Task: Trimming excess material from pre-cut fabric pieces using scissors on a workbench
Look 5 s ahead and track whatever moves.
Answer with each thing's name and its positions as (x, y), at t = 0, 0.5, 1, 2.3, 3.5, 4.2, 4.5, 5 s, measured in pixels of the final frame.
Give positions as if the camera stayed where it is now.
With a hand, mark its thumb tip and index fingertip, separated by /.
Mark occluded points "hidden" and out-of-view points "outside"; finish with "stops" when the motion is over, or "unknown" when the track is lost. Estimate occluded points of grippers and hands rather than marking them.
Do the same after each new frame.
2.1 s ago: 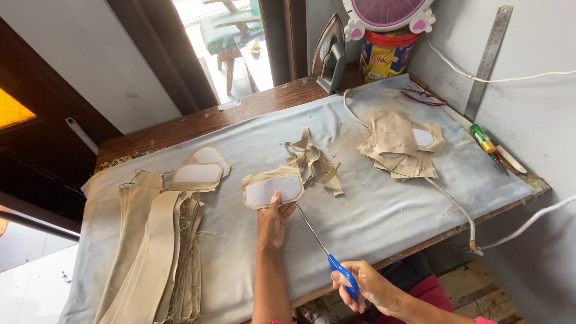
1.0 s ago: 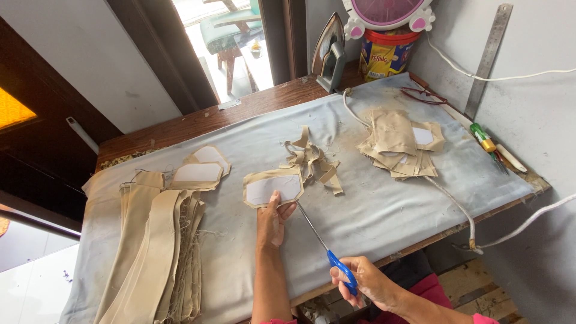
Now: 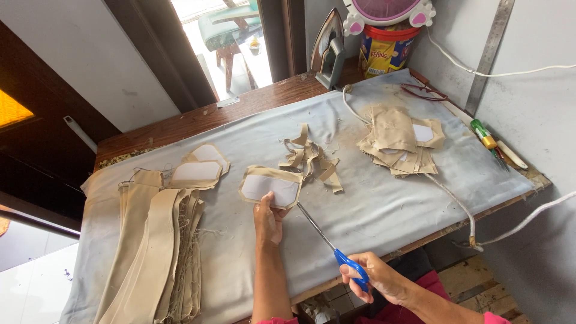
blue-handled scissors: (338, 253) (337, 253) (337, 253) (400, 199) (433, 197) (439, 195) (433, 198) (406, 235)
beige fabric piece with white patch: (270, 187) (271, 187) (271, 187) (208, 169) stops
beige fabric piece with white patch: (393, 128) (393, 128) (393, 128) (393, 128) (334, 146) (283, 226) (283, 226) (274, 225)
left hand: (271, 193)/(273, 184) (272, 192)/(275, 186) (272, 192)/(274, 185) (258, 181)/(245, 174) (305, 123)/(301, 126) (271, 198)/(273, 180) (281, 263)/(283, 251) (280, 220)/(284, 216)
right hand: (340, 269)/(346, 283) (339, 270)/(347, 282) (337, 271)/(348, 282) (395, 217)/(392, 223) (420, 207)/(414, 213) (423, 205)/(417, 212) (420, 210)/(411, 214) (409, 250)/(393, 260)

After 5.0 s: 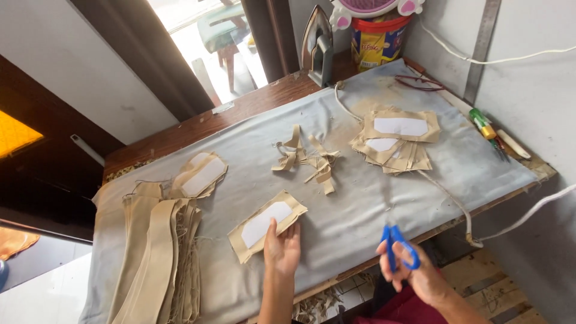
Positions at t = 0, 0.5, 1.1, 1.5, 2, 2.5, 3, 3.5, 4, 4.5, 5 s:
blue-handled scissors: (391, 231) (325, 245) (315, 233) (317, 232) (317, 232) (316, 228) (318, 229) (314, 224) stops
beige fabric piece with white patch: (267, 225) (262, 198) (259, 201) (260, 201) (261, 200) (263, 199) (264, 199) (264, 199) (264, 199) (265, 199) (260, 197)
left hand: (272, 220)/(277, 215) (272, 194)/(275, 189) (272, 195)/(273, 189) (272, 195)/(271, 188) (273, 195)/(272, 188) (276, 195)/(275, 188) (275, 195)/(275, 188) (278, 195)/(276, 187) (276, 196)/(274, 188) (278, 196)/(276, 187) (277, 197)/(273, 194)
right hand: (393, 246)/(379, 256) (328, 258)/(329, 276) (316, 246)/(322, 262) (317, 247)/(323, 261) (317, 247)/(323, 259) (314, 242)/(320, 255) (317, 246)/(319, 256) (314, 240)/(315, 250) (312, 240)/(319, 252) (314, 235)/(316, 245) (315, 238)/(322, 251)

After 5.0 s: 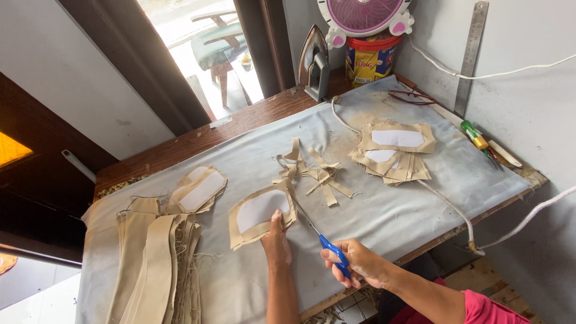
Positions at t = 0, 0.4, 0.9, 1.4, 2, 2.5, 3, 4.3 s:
blue-handled scissors: (322, 238) (326, 238) (326, 237) (326, 239) (327, 237) (329, 240) (330, 240) (336, 246)
beige fabric piece with white patch: (262, 213) (265, 210) (268, 210) (269, 210) (272, 210) (271, 210) (276, 209) (279, 208)
left hand: (279, 212)/(275, 209) (278, 215)/(274, 211) (280, 216)/(279, 214) (283, 216)/(280, 221) (286, 216)/(281, 207) (285, 217)/(283, 214) (289, 216)/(281, 204) (287, 219)/(286, 212)
right hand: (322, 254)/(329, 266) (326, 253)/(333, 267) (326, 254)/(331, 265) (327, 255)/(333, 269) (326, 250)/(333, 265) (330, 258)/(331, 266) (330, 257)/(331, 265) (339, 263)/(345, 275)

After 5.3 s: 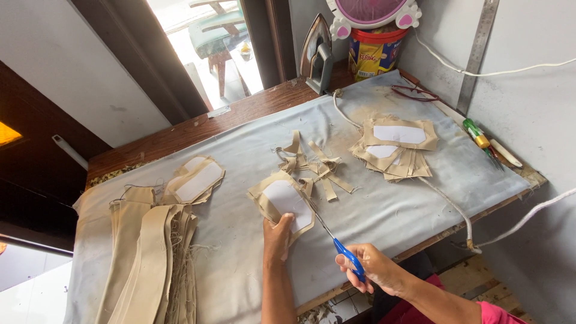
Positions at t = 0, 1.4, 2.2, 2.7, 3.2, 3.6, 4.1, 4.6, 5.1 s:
blue-handled scissors: (337, 241) (336, 239) (335, 235) (336, 233) (345, 236) (348, 235) (349, 236) (356, 237) (334, 237)
beige fabric piece with white patch: (284, 204) (290, 205) (296, 208) (299, 209) (302, 220) (305, 221) (304, 221) (302, 215) (289, 212)
left hand: (291, 215)/(290, 205) (292, 213)/(276, 186) (298, 216)/(284, 187) (300, 218)/(289, 188) (298, 227)/(303, 197) (299, 229)/(306, 198) (300, 230)/(306, 199) (286, 208)/(290, 197) (252, 221)/(294, 199)
right hand: (338, 259)/(342, 269) (338, 260)/(338, 268) (335, 254)/(334, 261) (335, 251)/(335, 260) (347, 250)/(351, 265) (350, 248)/(353, 266) (351, 251)/(356, 265) (358, 255)/(362, 268) (333, 257)/(335, 266)

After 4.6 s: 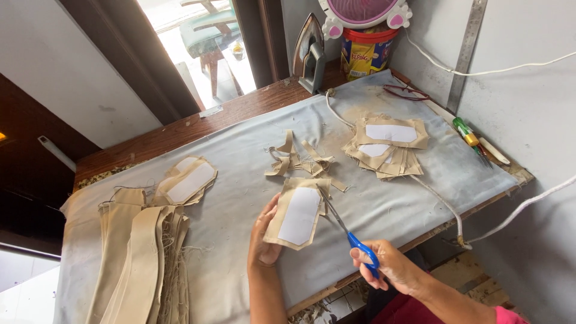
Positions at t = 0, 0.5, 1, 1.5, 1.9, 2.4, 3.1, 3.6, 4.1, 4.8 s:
blue-handled scissors: (350, 236) (328, 236) (332, 237) (347, 238) (349, 240) (334, 229) (324, 236) (323, 232) (325, 234) (328, 228)
beige fabric piece with white patch: (296, 214) (283, 212) (296, 220) (308, 229) (308, 232) (279, 196) (264, 202) (266, 202) (267, 203) (277, 204)
left hand: (280, 208)/(284, 197) (246, 222)/(288, 199) (288, 215)/(293, 207) (301, 223)/(305, 221) (301, 224)/(303, 225) (236, 223)/(271, 192) (249, 208)/(263, 190) (255, 208)/(268, 189) (254, 209)/(267, 190) (268, 208)/(279, 192)
right hand: (352, 253)/(356, 267) (328, 256)/(329, 265) (333, 259)/(334, 266) (350, 254)/(351, 267) (353, 260)/(355, 271) (335, 245)/(334, 261) (325, 254)/(327, 265) (325, 246)/(325, 262) (325, 252)/(329, 265) (326, 244)/(328, 259)

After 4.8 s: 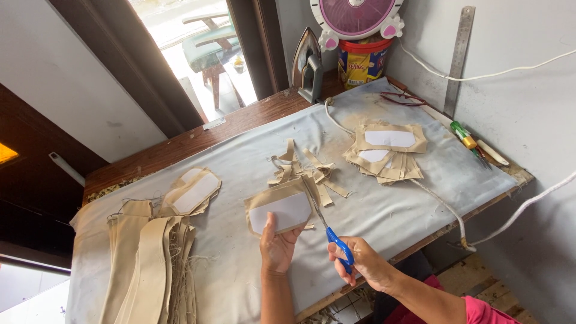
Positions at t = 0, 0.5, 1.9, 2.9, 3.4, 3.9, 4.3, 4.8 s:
blue-handled scissors: (329, 231) (329, 229) (342, 258) (338, 263) (334, 262) (333, 262) (334, 261) (344, 255)
beige fabric piece with white patch: (279, 209) (280, 208) (267, 210) (264, 209) (265, 209) (265, 210) (265, 210) (263, 216)
left hand: (270, 213)/(281, 197) (271, 213)/(282, 200) (275, 213)/(279, 205) (271, 210)/(277, 203) (272, 210)/(276, 203) (274, 209)/(277, 203) (273, 210)/(277, 204) (230, 229)/(254, 210)
right hand: (328, 246)/(331, 261) (328, 245)/(333, 260) (345, 276)/(355, 284) (340, 282)/(351, 289) (335, 282)/(348, 289) (334, 283)/(346, 289) (336, 283)/(347, 289) (345, 273)/(354, 284)

